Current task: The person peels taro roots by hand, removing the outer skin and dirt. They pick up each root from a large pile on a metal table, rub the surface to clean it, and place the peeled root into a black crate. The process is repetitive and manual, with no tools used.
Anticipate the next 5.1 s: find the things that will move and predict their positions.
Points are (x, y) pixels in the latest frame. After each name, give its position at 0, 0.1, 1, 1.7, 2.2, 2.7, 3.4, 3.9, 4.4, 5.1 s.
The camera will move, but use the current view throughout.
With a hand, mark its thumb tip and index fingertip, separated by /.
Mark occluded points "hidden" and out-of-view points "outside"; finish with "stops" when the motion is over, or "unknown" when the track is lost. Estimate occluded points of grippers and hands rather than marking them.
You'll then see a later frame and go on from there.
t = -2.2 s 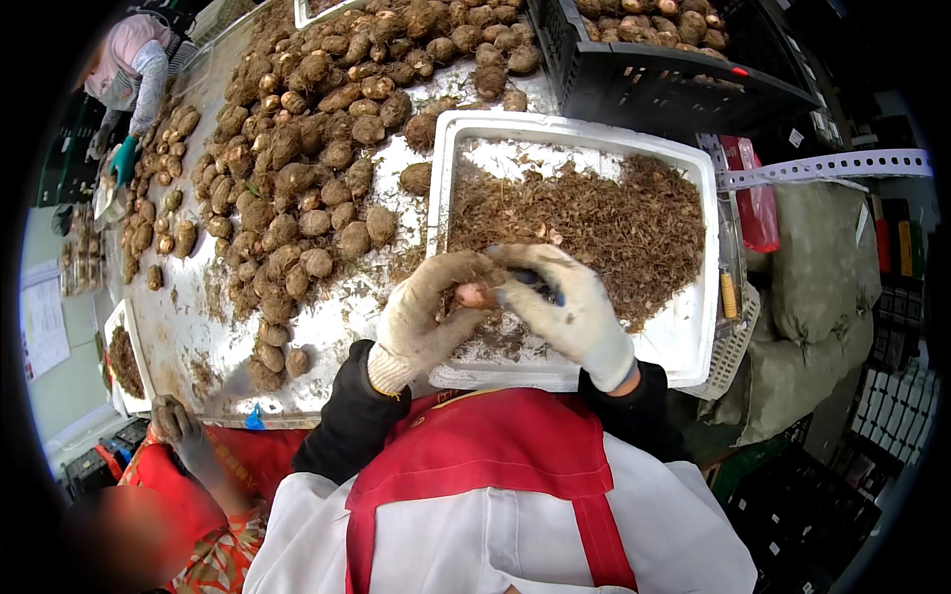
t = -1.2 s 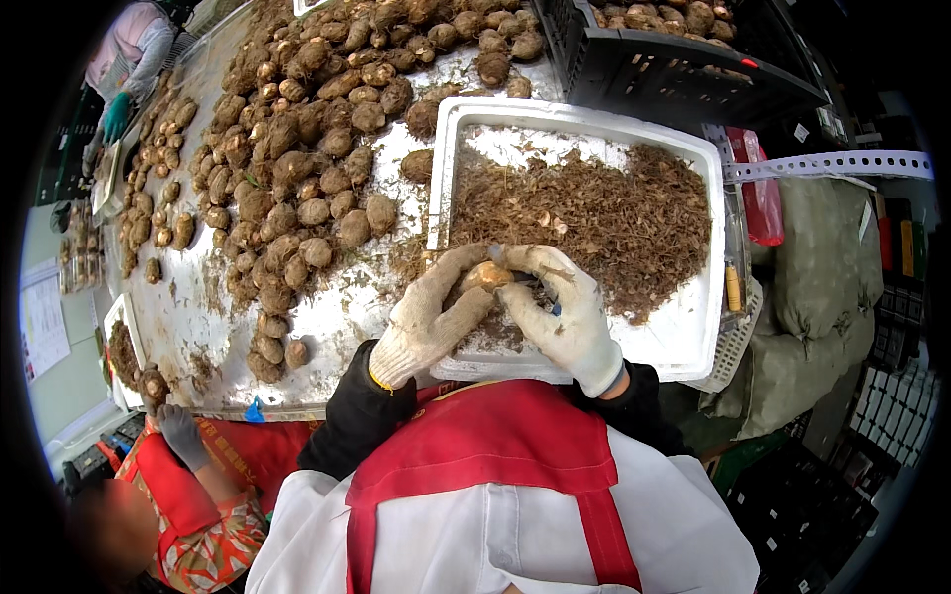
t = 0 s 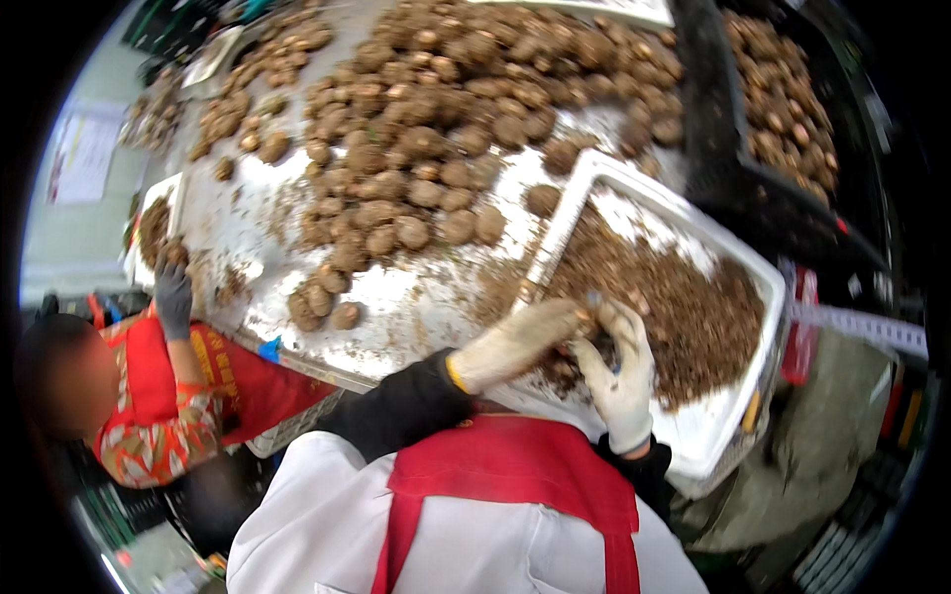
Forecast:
brown taro root with pinkish tip: hidden hidden hidden hidden (482, 187) (599, 310) (592, 345) (607, 361) (584, 355) (596, 334)
small blue-handled knife: (600, 330) (594, 328) hidden hidden hidden (615, 334) (623, 339) (640, 353) (624, 321) (657, 325)
left hand: (571, 322)/(582, 317) (577, 340)/(582, 306) (365, 135)/(371, 144) (436, 166)/(435, 152) (481, 189)/(469, 172) (590, 327)/(595, 271) (579, 350)/(612, 320) (607, 333)/(599, 337) (598, 312)/(603, 342) (582, 293)/(597, 309)
right hand: (590, 339)/(593, 310) (596, 335)/(593, 312) (625, 343)/(622, 334) (601, 358)/(601, 345) (599, 353)/(605, 326) (626, 317)/(617, 282) (617, 334)/(624, 282) (630, 336)/(628, 282) (622, 334)/(633, 287) (667, 317)/(656, 318)

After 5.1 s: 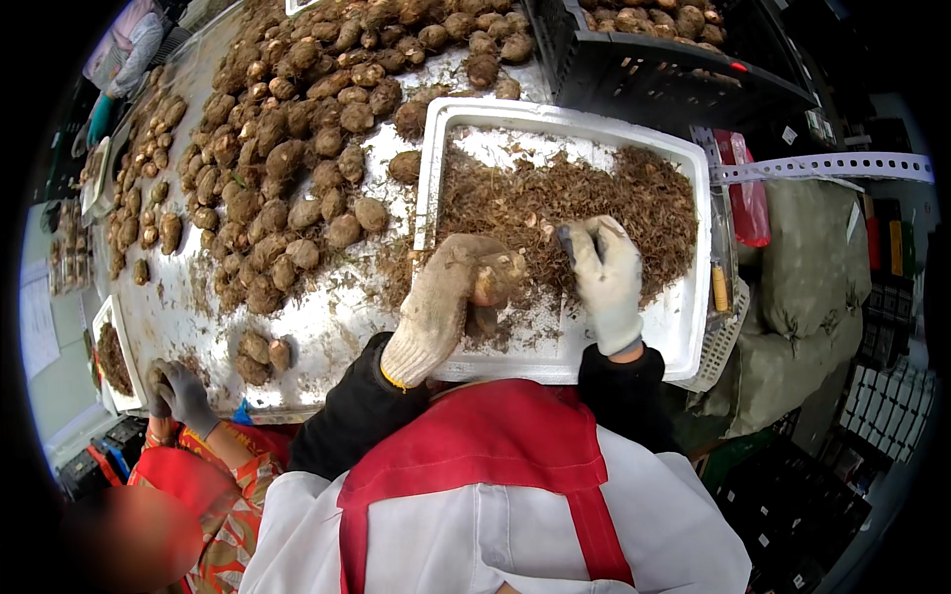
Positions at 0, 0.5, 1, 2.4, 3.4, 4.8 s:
brown taro root with pinkish tip: (498, 278) (499, 277) (500, 272) (505, 300) (502, 293) (496, 289)
small blue-handled knife: (566, 242) (541, 258) (549, 282) (539, 303) (530, 281) (528, 302)
left hand: (463, 244)/(492, 251) (478, 269)/(491, 256) (504, 308)/(487, 235) (483, 265)/(486, 275) (496, 290)/(499, 260) (470, 269)/(470, 257)
right hand: (570, 230)/(564, 235) (548, 251)/(539, 241) (553, 261)/(533, 236) (531, 275)/(510, 268) (532, 266)/(517, 229) (505, 315)/(506, 254)

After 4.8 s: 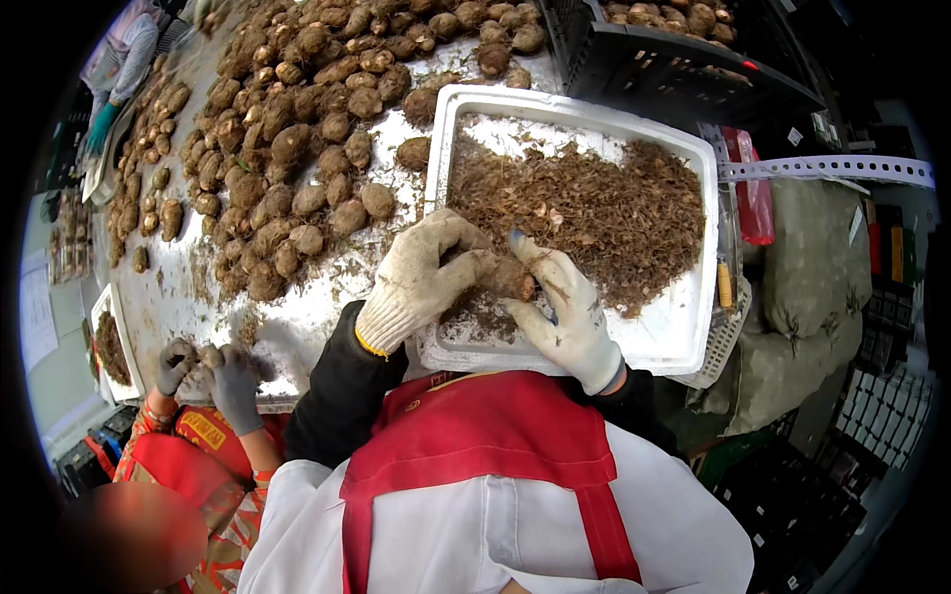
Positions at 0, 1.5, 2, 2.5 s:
brown taro root with pinkish tip: (505, 278) (299, 178) hidden hidden
small blue-handled knife: (538, 291) (547, 252) (537, 265) (551, 273)
left hand: (479, 257)/(479, 244) (266, 170)/(280, 173) (244, 89)/(259, 86) (378, 72)/(376, 51)
right hand: (514, 304)/(516, 243) (533, 267)/(543, 223) (526, 274)/(530, 244) (545, 282)/(541, 244)

